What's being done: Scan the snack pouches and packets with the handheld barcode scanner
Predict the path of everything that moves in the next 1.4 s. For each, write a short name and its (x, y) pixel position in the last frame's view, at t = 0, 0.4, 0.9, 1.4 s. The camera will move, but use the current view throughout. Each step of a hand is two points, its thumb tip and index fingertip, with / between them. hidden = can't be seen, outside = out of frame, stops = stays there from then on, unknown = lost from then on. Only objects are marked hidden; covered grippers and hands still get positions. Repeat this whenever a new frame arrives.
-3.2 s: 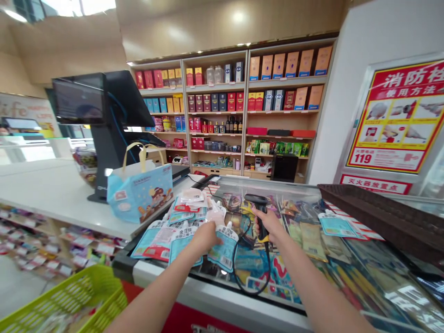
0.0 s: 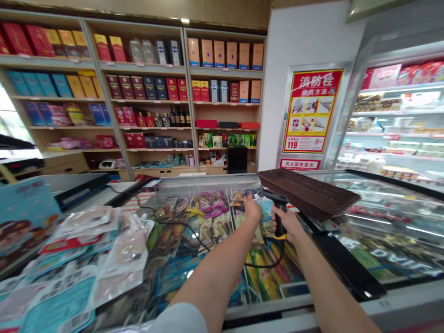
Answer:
black and yellow barcode scanner: (278, 209) (252, 210) (201, 222) (199, 225)
left hand: (255, 204)/(253, 194) (216, 202)/(215, 194) (160, 220)/(158, 213) (165, 210)/(168, 204)
right hand: (268, 206)/(274, 210) (240, 207)/(248, 211) (189, 223)/(199, 225) (189, 225)/(196, 230)

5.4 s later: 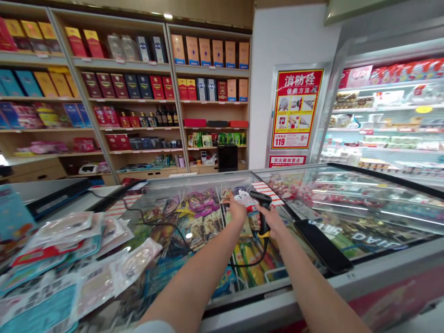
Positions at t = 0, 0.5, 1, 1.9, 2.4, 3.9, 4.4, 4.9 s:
black and yellow barcode scanner: (263, 208) (243, 207) (186, 219) (185, 218) (182, 223) (250, 209) stops
blue spouted snack pouch: (40, 307) (40, 307) (50, 324) (124, 236) (150, 206) (236, 203) hidden hidden
right hand: (252, 206)/(260, 208) (234, 206)/(240, 209) (175, 221)/(184, 223) (175, 220)/(184, 222) (172, 228)/(180, 230) (239, 209)/(246, 211) (235, 206)/(242, 208) (237, 208)/(243, 213)

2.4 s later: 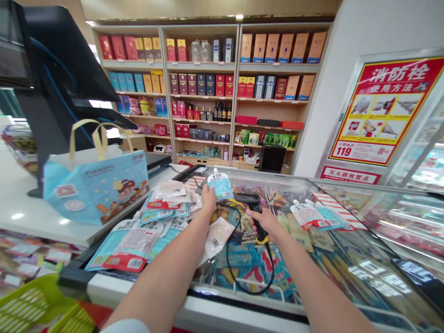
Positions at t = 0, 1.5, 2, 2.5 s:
black and yellow barcode scanner: (254, 209) (330, 217) (323, 213) (323, 216)
blue spouted snack pouch: (221, 186) (308, 206) hidden hidden
left hand: (213, 185)/(212, 184) (296, 212)/(289, 199) unknown
right hand: (244, 211)/(252, 215) (316, 213)/(322, 218) (311, 208)/(317, 214) (310, 211)/(317, 219)

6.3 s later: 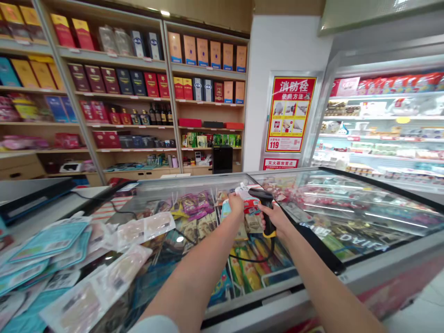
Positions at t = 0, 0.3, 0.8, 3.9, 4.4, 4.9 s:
black and yellow barcode scanner: (266, 205) (270, 206) (242, 208) (229, 213) (267, 208) (256, 209)
blue spouted snack pouch: (50, 239) (50, 239) (50, 239) hidden hidden (239, 206)
left hand: (240, 194)/(240, 192) (244, 198)/(241, 190) (208, 201)/(209, 195) unknown
right hand: (255, 206)/(263, 209) (259, 206)/(267, 210) (231, 209)/(239, 213) (218, 214)/(226, 216) (256, 206)/(262, 210) (244, 209)/(251, 211)

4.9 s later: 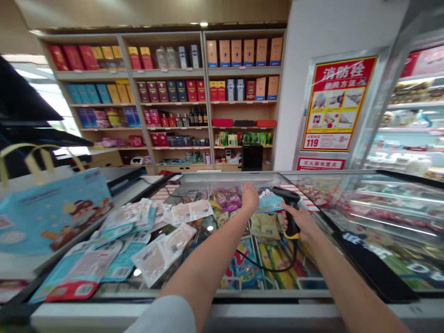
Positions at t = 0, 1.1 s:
black and yellow barcode scanner: (290, 206) (213, 216)
left hand: (252, 195)/(252, 186) (130, 221)/(118, 218)
right hand: (277, 204)/(284, 207) (203, 216)/(211, 220)

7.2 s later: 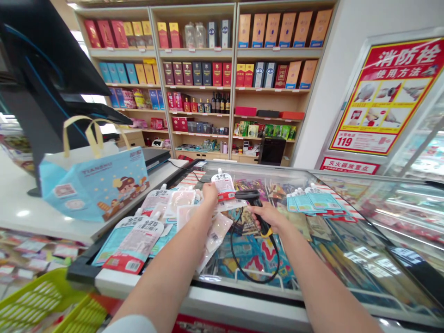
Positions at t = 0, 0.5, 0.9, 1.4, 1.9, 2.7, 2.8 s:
black and yellow barcode scanner: (254, 205) (295, 202) (365, 207) (349, 204) (277, 197) (254, 203) (255, 202)
red and white spouted snack pouch: hidden (265, 182) (290, 188) (320, 196) (324, 199) stops
right hand: (245, 208)/(252, 211) (286, 202)/(292, 204) (348, 202)/(356, 208) (333, 201)/(341, 207) (267, 197)/(274, 201) (246, 202)/(252, 206) (247, 202)/(252, 205)

